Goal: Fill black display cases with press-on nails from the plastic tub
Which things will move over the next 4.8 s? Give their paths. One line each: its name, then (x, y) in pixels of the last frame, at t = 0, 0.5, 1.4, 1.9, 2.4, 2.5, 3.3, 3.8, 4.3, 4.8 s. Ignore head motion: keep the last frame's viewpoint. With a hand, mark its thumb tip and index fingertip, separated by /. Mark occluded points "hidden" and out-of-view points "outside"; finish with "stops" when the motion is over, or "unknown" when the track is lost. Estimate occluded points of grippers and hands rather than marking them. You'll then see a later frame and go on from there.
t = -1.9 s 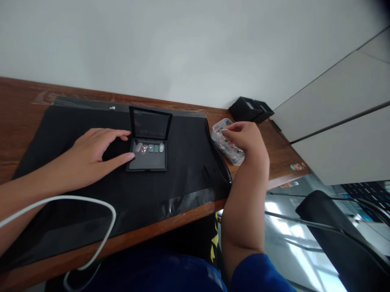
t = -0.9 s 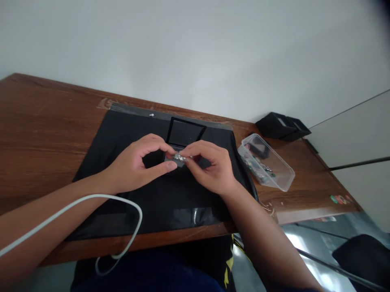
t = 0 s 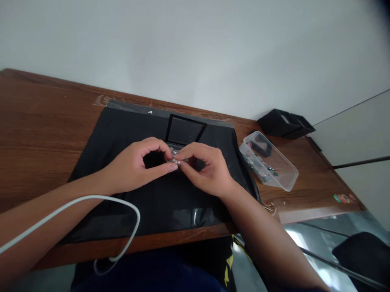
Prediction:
silver rhinestone press-on nail: (175, 161) (176, 160) (165, 166) (169, 165) (169, 162) (169, 162) hidden hidden hidden hidden
press-on nail with magenta gem: hidden hidden hidden hidden hidden hidden (178, 165) (176, 156) (177, 155) (176, 161)
left hand: (176, 164)/(167, 161) (177, 163)/(170, 165) (169, 160)/(163, 160) (174, 161)/(170, 161) (170, 164)/(168, 162) (170, 165)/(169, 162) (176, 168)/(178, 170) (175, 158)/(171, 163) (177, 158)/(171, 164) (178, 168)/(170, 175)
right hand: (178, 161)/(174, 164) (179, 159)/(176, 163) (196, 159)/(197, 159) (190, 164)/(187, 160) (194, 163)/(184, 158) (195, 163)/(184, 158) (183, 164)/(175, 164) (182, 165)/(177, 159) (179, 165)/(178, 167) (177, 167)/(173, 168)

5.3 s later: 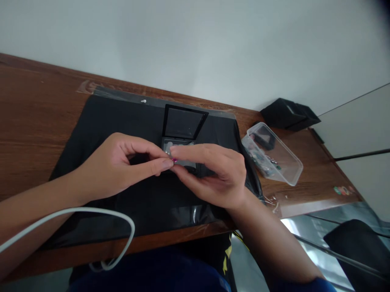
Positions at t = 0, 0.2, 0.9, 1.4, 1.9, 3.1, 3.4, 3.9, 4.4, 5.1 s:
press-on nail with magenta gem: (174, 161) (174, 160) (179, 154) (177, 154) (177, 158) (175, 161) (175, 161) (174, 163) (173, 161) (173, 160)
left hand: (172, 162)/(167, 170) (171, 165)/(170, 169) (166, 161)/(171, 156) (166, 160)/(172, 157) (164, 157)/(168, 154) (165, 161)/(169, 158) (167, 161)/(168, 159) (167, 161)/(167, 161) (166, 162)/(165, 164) (168, 161)/(170, 158)
right hand: (174, 166)/(162, 156) (174, 165)/(157, 148) (181, 161)/(168, 138) (180, 159)/(166, 148) (179, 163)/(165, 150) (184, 163)/(167, 155) (185, 163)/(172, 160) (182, 165)/(170, 163) (179, 165)/(166, 161) (172, 177)/(169, 174)

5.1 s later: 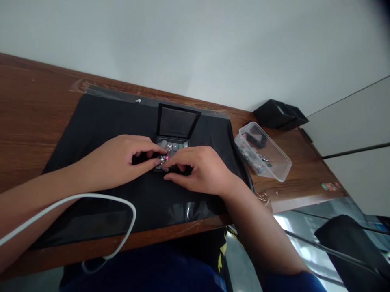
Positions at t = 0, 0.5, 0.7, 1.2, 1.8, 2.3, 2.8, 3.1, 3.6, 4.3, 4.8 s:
pale pink press-on nail: (165, 169) (165, 168) (173, 160) stops
dark green press-on nail: (187, 178) (187, 178) (187, 178) (187, 178) (187, 178) (187, 178) (191, 175) (188, 166) (181, 160) (186, 169) (182, 165)
right hand: (166, 175)/(163, 172) (167, 168)/(163, 172) (174, 161)/(173, 165) (177, 159)/(172, 161) (176, 163)/(173, 161) (186, 181)/(198, 181) (192, 180)/(196, 181) (195, 168)/(194, 171) (190, 160)/(185, 161) (190, 172)/(193, 164) (188, 166)/(186, 170)

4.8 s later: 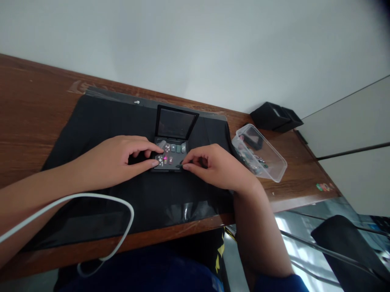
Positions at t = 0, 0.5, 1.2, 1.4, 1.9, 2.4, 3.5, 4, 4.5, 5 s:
left hand: (160, 161)/(161, 156) (160, 161)/(162, 156) (159, 165)/(160, 146) (160, 164)/(163, 143) (159, 162)/(162, 151) (160, 163)/(163, 154) (159, 160)/(162, 152) (161, 161)/(163, 153) (160, 158)/(157, 158) (161, 158)/(161, 159)
right hand: (186, 166)/(184, 171) (182, 161)/(183, 166) (180, 164)/(182, 162) (181, 163)/(177, 163) (184, 163)/(190, 162) (184, 161)/(180, 161) (188, 158)/(179, 160) (190, 156)/(178, 162) (193, 157)/(182, 160) (190, 161)/(178, 162)

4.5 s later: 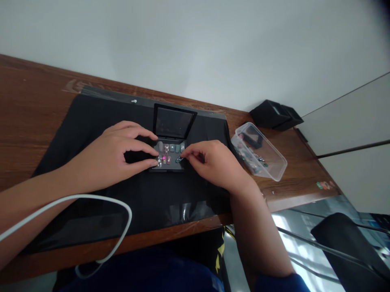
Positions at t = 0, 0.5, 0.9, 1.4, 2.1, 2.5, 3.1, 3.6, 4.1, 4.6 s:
left hand: (158, 158)/(155, 158) (159, 158)/(159, 159) (162, 160)/(163, 156) (164, 160)/(164, 155) (162, 159)/(163, 153) stops
right hand: (192, 157)/(180, 159) (188, 161)/(177, 162) (188, 161)/(176, 168) (186, 160)/(178, 162) (187, 160)/(183, 161) (181, 160)/(181, 162) (178, 164)/(177, 157) (183, 164)/(179, 158) (181, 166)/(182, 168) (181, 159)/(178, 145)

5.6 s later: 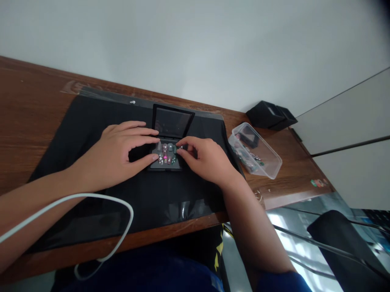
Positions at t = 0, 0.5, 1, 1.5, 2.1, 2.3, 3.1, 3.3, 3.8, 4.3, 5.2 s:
gray glitter press-on nail: hidden hidden hidden hidden hidden (247, 156) (184, 160) (183, 160) (182, 161) stops
left hand: (158, 155)/(159, 144) (158, 154)/(163, 147) (159, 154)/(160, 147) (156, 152)/(155, 145) (153, 152)/(152, 145) (154, 152)/(153, 145) (156, 154)/(154, 146) (155, 153)/(154, 146) (153, 152)/(153, 146) (154, 153)/(153, 147) (154, 156)/(143, 122)
right hand: (179, 151)/(175, 149) (178, 150)/(165, 147) (179, 149)/(172, 145) (264, 145)/(262, 141) (255, 166)/(250, 167) (255, 161)/(250, 161) (182, 156)/(183, 152) (182, 156)/(183, 152) (182, 158)/(184, 150) (179, 166)/(179, 152) (198, 122)/(200, 106)

